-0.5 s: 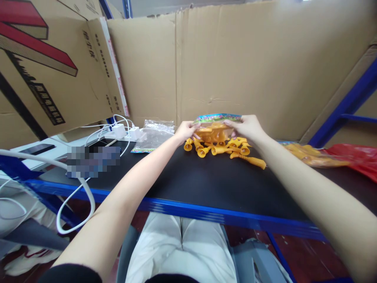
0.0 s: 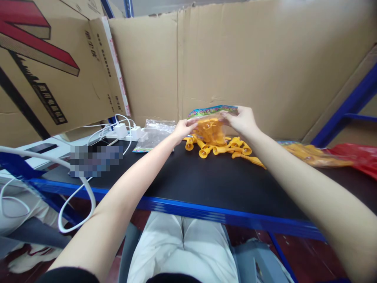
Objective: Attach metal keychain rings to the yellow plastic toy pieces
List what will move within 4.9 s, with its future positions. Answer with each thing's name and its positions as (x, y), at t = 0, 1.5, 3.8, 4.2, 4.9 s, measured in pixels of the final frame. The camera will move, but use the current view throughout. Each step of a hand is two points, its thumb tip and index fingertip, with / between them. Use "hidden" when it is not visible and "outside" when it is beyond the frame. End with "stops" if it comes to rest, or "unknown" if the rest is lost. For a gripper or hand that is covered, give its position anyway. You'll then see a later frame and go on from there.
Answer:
clear plastic toy bag with colorful header: (211, 126) (206, 102) (204, 148) (201, 153) (196, 154)
left hand: (199, 122)/(200, 119) (171, 81)/(187, 93) (187, 130)/(186, 133) (184, 128)/(182, 134) (180, 127)/(182, 125)
right hand: (220, 112)/(221, 113) (226, 71)/(216, 78) (220, 136)/(220, 132) (218, 131)/(218, 135) (218, 129)/(219, 138)

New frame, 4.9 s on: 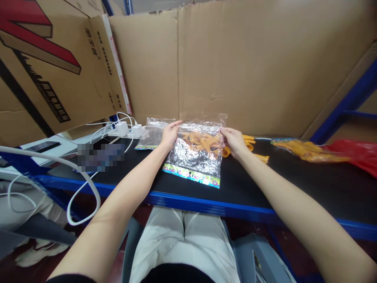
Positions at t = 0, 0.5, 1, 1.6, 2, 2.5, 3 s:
clear plastic toy bag with colorful header: (197, 151) (212, 138) (204, 127) (209, 123) (208, 115) (159, 131) (158, 132)
left hand: (180, 124)/(183, 122) (192, 128)/(190, 136) (184, 125)/(185, 130) (189, 130)/(186, 119) (192, 137)/(209, 127) (153, 147)/(166, 141) (167, 153)/(175, 141)
right hand: (219, 126)/(219, 134) (240, 118)/(235, 125) (229, 120)/(226, 127) (226, 124)/(226, 127) (225, 124)/(223, 126) (218, 130)/(217, 132) (206, 144)/(208, 145)

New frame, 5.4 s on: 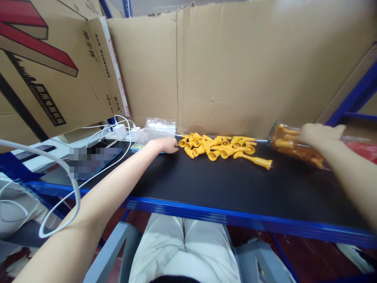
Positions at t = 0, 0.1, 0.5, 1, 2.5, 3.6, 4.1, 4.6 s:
clear plastic toy bag with colorful header: (300, 145) (293, 138) (236, 106) (215, 135) (219, 124) (205, 121) (200, 122) (197, 127)
left hand: (177, 150)/(179, 150) (180, 149)/(182, 149) (204, 134)/(197, 117) (196, 135)/(201, 130) (206, 113)/(206, 115) (179, 114)/(185, 115) (177, 114)/(172, 104) (186, 129)/(190, 129)
right hand: (296, 141)/(299, 140) (294, 134)/(296, 131) (245, 109)/(243, 108) unknown

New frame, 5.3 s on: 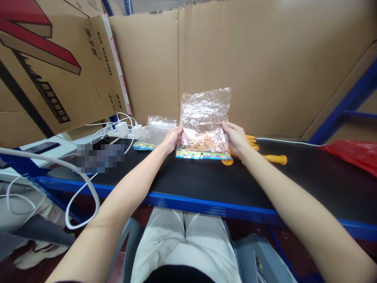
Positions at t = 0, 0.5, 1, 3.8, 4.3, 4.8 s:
clear plastic toy bag with colorful header: (204, 125) (200, 135) (216, 120) (157, 130) stops
left hand: (184, 124)/(184, 132) (182, 125)/(181, 128) (206, 139)/(200, 119) (175, 147)/(175, 143) (174, 149)/(176, 146) (175, 146)/(175, 140)
right hand: (220, 121)/(218, 124) (218, 124)/(216, 128) (233, 117)/(227, 114) (211, 142)/(210, 137) (218, 136)/(219, 130) (221, 144)/(222, 135)

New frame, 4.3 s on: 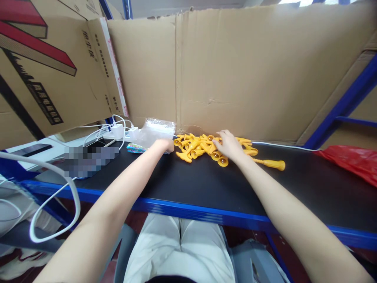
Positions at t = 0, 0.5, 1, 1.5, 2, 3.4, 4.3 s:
yellow plastic toy horn: hidden hidden hidden (208, 132) (198, 140) stops
left hand: (170, 152)/(172, 149) (171, 149)/(171, 143) (175, 148)/(173, 142) (200, 141)/(205, 125) (194, 145)/(195, 136) (192, 142)/(192, 134) (191, 142)/(191, 133)
right hand: (214, 140)/(215, 134) (217, 148)/(219, 139) (218, 148)/(218, 143) (213, 136)/(210, 133) (204, 141)/(202, 138) (207, 142)/(205, 135) (208, 142)/(204, 138)

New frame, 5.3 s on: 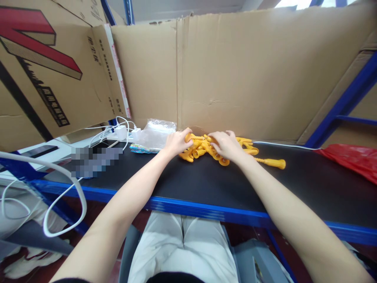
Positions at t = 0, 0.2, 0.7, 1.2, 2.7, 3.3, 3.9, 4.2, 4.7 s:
yellow plastic toy horn: (196, 138) (193, 137) (191, 137) (190, 133) (181, 137) (181, 137) (183, 138) (178, 137) (178, 137)
yellow plastic toy horn: hidden (216, 138) (272, 134) hidden (256, 141) stops
left hand: (190, 141)/(191, 133) (188, 140)/(188, 133) (187, 140)/(187, 134) (186, 137)/(187, 133) (179, 142)/(181, 140) (177, 145)/(182, 141) (177, 139)/(181, 135) (146, 138)/(152, 125) (75, 181)/(73, 169)
right hand: (213, 142)/(208, 137) (217, 141)/(213, 136) (265, 136)/(274, 129) unknown

